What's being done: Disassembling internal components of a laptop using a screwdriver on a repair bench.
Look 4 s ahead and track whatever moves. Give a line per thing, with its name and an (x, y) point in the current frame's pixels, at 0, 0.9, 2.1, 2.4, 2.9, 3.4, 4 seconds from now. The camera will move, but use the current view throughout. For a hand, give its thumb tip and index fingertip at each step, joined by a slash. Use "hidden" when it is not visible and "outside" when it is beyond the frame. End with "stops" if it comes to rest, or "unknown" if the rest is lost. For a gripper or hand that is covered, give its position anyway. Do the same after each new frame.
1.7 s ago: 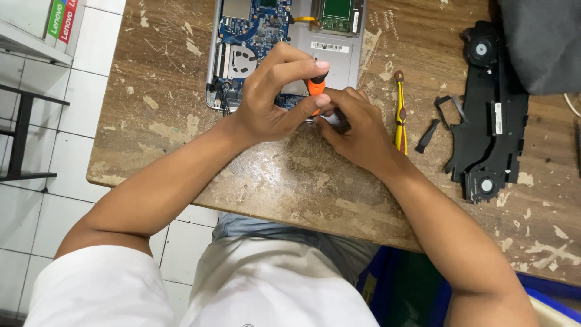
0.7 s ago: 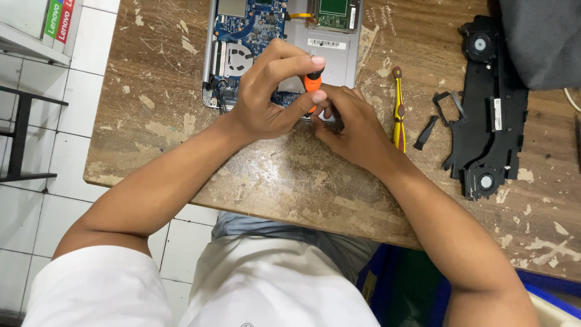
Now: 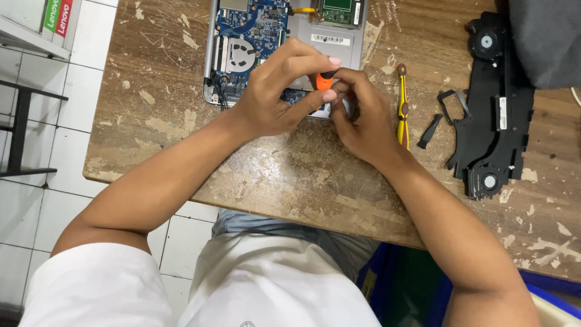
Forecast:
orange and black screwdriver: (324, 83) (314, 75) (309, 70) stops
left hand: (333, 93)/(333, 65) (323, 82)/(314, 52) (316, 77)/(310, 49) (317, 78)/(310, 51) (318, 78)/(312, 51) stops
right hand: (337, 100)/(330, 77) (314, 114)/(320, 85) (355, 84)/(353, 78) (356, 87)/(353, 80) (363, 95)/(353, 79) (365, 91)/(354, 81) (357, 92)/(356, 80)

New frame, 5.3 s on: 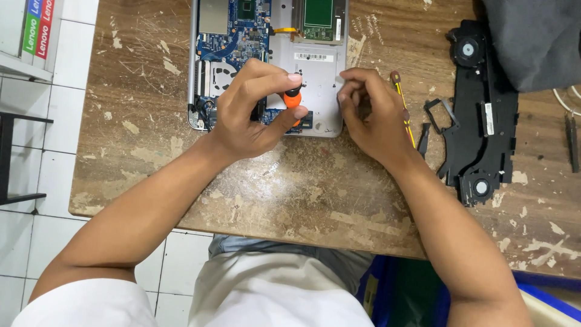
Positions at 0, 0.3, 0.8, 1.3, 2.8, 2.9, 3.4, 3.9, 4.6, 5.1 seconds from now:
orange and black screwdriver: (292, 100) (293, 100) (293, 100) (294, 99) (294, 100) (294, 100) (292, 101) (277, 98) (243, 97) (227, 90)
left hand: (305, 108)/(294, 82) (304, 110)/(295, 83) (305, 106)/(301, 80) (306, 107)/(303, 80) (306, 107)/(304, 80) (307, 108)/(305, 81) (304, 109)/(302, 79) (288, 103)/(278, 78) (254, 107)/(241, 78) (231, 101)/(234, 74)
right hand: (341, 96)/(341, 80) (335, 103)/(338, 81) (335, 107)/(338, 73) (329, 115)/(325, 77) (330, 119)/(312, 77) (334, 119)/(313, 81) (329, 115)/(320, 64) (324, 117)/(313, 72) (267, 122)/(258, 108) (244, 120)/(244, 96)

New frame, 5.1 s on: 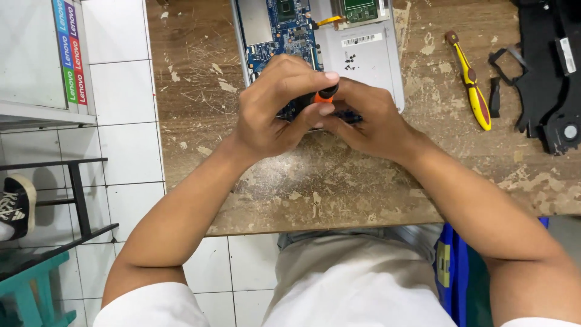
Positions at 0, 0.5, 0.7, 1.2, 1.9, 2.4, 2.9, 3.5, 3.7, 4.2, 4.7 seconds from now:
orange and black screwdriver: (323, 96) (301, 103) (301, 101) (305, 92) (305, 81) (297, 74) (298, 74) (292, 78) (291, 78) (282, 91) (289, 90)
left hand: (329, 106)/(330, 80) (322, 102)/(320, 94) (324, 102)/(322, 94) (323, 93)/(319, 82) (311, 85)/(311, 73) (307, 79)/(306, 65) (309, 79)/(307, 67) (309, 79)/(308, 64) (307, 79)/(308, 66) (307, 85)/(302, 89) (313, 85)/(306, 89)
right hand: (320, 119)/(318, 96) (309, 119)/(304, 103) (309, 121)/(306, 110) (312, 117)/(312, 94) (298, 114)/(303, 94) (293, 105)/(295, 88) (297, 103)/(299, 89) (301, 99)/(302, 88) (301, 99)/(301, 87) (280, 96)/(292, 91) (295, 103)/(292, 100)

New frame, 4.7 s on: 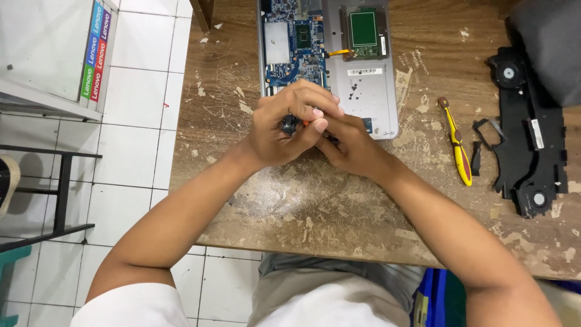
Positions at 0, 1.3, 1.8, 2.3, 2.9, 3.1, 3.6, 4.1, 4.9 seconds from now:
left hand: (329, 120)/(322, 123) (334, 128)/(323, 113) (320, 121)/(328, 114) (316, 121)/(323, 115) (314, 122)/(319, 117) (317, 124)/(321, 118) (316, 124)/(322, 118) (314, 124)/(321, 116) (314, 123)/(327, 112)
right hand: (307, 133)/(304, 130) (309, 138)/(299, 123) (310, 141)/(300, 118) (310, 139)/(296, 120) (312, 138)/(298, 128) (307, 140)/(301, 115) (309, 140)/(301, 118) (311, 137)/(301, 118) (305, 139)/(299, 122)

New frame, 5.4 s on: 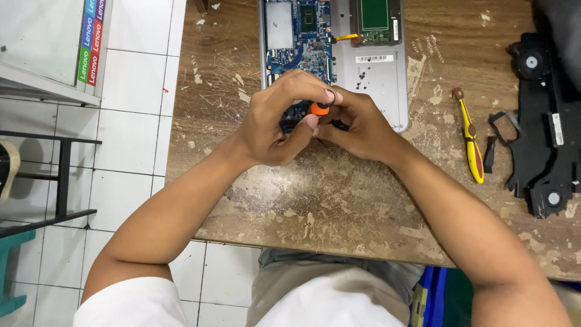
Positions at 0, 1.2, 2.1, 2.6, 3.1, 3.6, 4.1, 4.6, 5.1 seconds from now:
left hand: (319, 114)/(333, 102) (333, 115)/(327, 95) (312, 107)/(322, 93) (318, 110)/(324, 94) (336, 122)/(325, 93) (337, 123)/(318, 94) (330, 110)/(320, 93) (318, 104)/(325, 95) (322, 114)/(320, 95)
right hand: (313, 131)/(306, 108) (310, 135)/(308, 117) (315, 132)/(309, 131) (313, 131)/(315, 131) (309, 130)/(318, 127) (310, 135)/(305, 128) (311, 134)/(298, 121) (313, 132)/(312, 135) (313, 131)/(313, 133)

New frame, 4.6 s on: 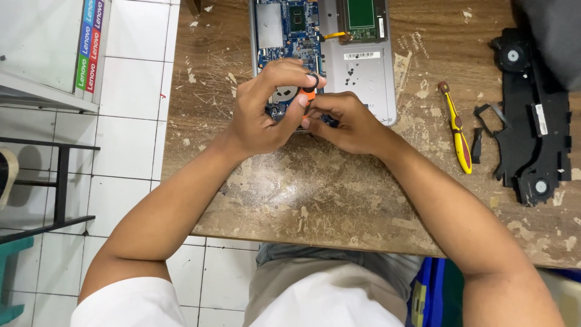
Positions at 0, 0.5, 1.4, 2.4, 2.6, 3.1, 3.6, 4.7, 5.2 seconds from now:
orange and black screwdriver: (308, 94) (302, 98) (305, 95) (307, 100) (303, 101) (300, 97) (299, 103) (305, 105) (305, 103)
left hand: (304, 94)/(311, 84) (307, 103)/(306, 85) (314, 101)/(313, 88) (302, 94)/(313, 83) (318, 104)/(308, 88) (311, 96)/(307, 84) (293, 91)/(299, 79) (306, 101)/(309, 90) (316, 102)/(312, 91)
right hand: (302, 123)/(301, 127) (302, 123)/(303, 125) (299, 131)/(291, 113) (302, 128)/(293, 117) (299, 127)/(302, 117) (298, 130)/(297, 119) (302, 123)/(297, 118) (303, 125)/(297, 119) (301, 141)/(297, 124)

